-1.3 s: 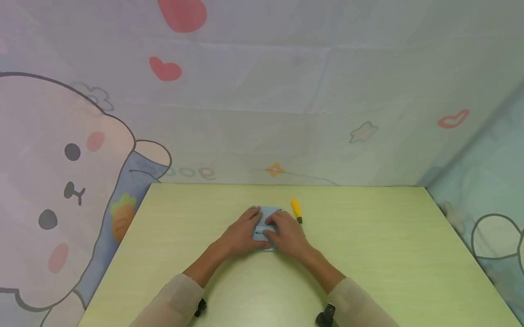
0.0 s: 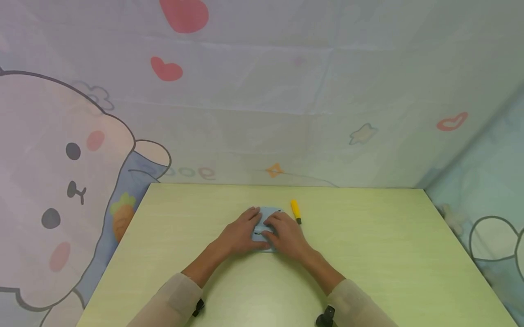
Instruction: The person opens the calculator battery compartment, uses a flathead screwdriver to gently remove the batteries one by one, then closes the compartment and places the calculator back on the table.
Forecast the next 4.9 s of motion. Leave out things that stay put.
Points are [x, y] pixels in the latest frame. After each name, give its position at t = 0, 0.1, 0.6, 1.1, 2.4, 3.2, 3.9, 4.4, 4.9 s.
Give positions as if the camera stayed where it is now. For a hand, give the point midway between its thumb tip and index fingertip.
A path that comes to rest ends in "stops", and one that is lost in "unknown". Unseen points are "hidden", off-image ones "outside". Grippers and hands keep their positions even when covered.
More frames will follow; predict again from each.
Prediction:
light blue battery cover: [263, 230] [263, 230] [263, 229] [264, 229] [281, 227] [289, 226] [291, 227] stops
right hand: [262, 225] [262, 225] [262, 226] [265, 225] [280, 223] [286, 223] [289, 224] stops

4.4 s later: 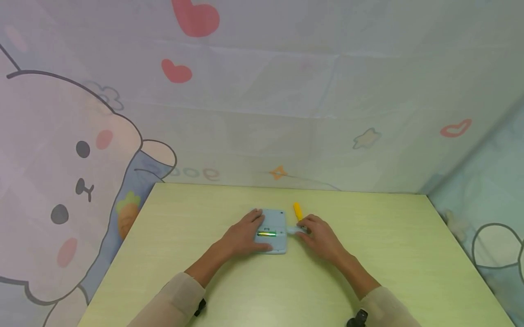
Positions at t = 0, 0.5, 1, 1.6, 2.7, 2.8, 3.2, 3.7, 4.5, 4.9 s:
right hand: [293, 227] [293, 227] [293, 229] [292, 231] [292, 233] [292, 233] [294, 229] [293, 222] [293, 211] [294, 207]

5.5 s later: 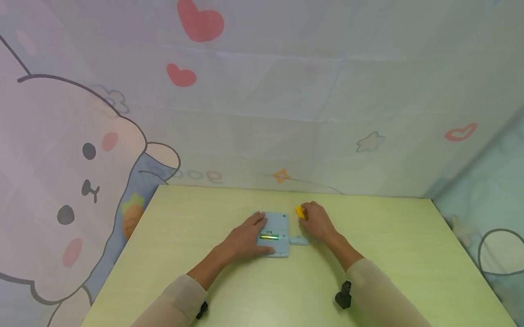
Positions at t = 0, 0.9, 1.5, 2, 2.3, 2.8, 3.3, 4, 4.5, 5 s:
yellow-handled screwdriver: [302, 215] [311, 211] [316, 212] [317, 211] [316, 212] [315, 212] [310, 213] [305, 212] [302, 210] [294, 211]
right hand: [298, 210] [304, 205] [309, 205] [308, 205] [308, 207] [307, 207] [302, 209] [297, 207] [293, 206] [287, 207]

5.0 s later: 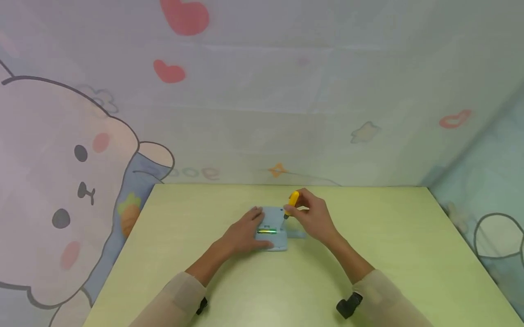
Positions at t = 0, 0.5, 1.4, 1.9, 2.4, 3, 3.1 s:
yellow-handled screwdriver: [291, 205] [284, 207] [273, 212] [283, 212] [290, 213] [300, 214] [299, 214]
right hand: [284, 202] [277, 204] [267, 211] [275, 211] [282, 209] [291, 210] [289, 210]

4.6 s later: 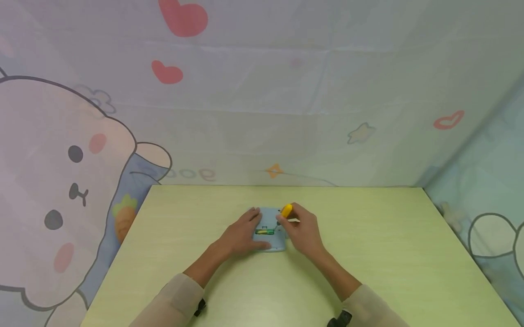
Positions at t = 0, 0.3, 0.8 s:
yellow-handled screwdriver: [284, 214] [288, 214] [296, 213]
right hand: [276, 213] [280, 210] [287, 209]

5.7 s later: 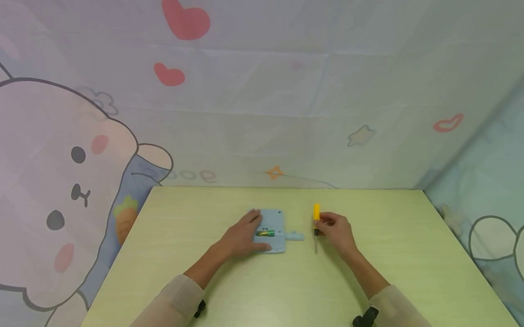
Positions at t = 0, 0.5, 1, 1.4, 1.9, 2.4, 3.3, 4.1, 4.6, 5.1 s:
yellow-handled screwdriver: [317, 220] [314, 226] [314, 229] [314, 231] [313, 231] [312, 230] [312, 231] [312, 231] hidden hidden
right hand: [311, 215] [309, 223] [310, 225] [310, 225] [309, 226] [309, 225] [309, 225] [300, 222] [293, 222] [286, 224]

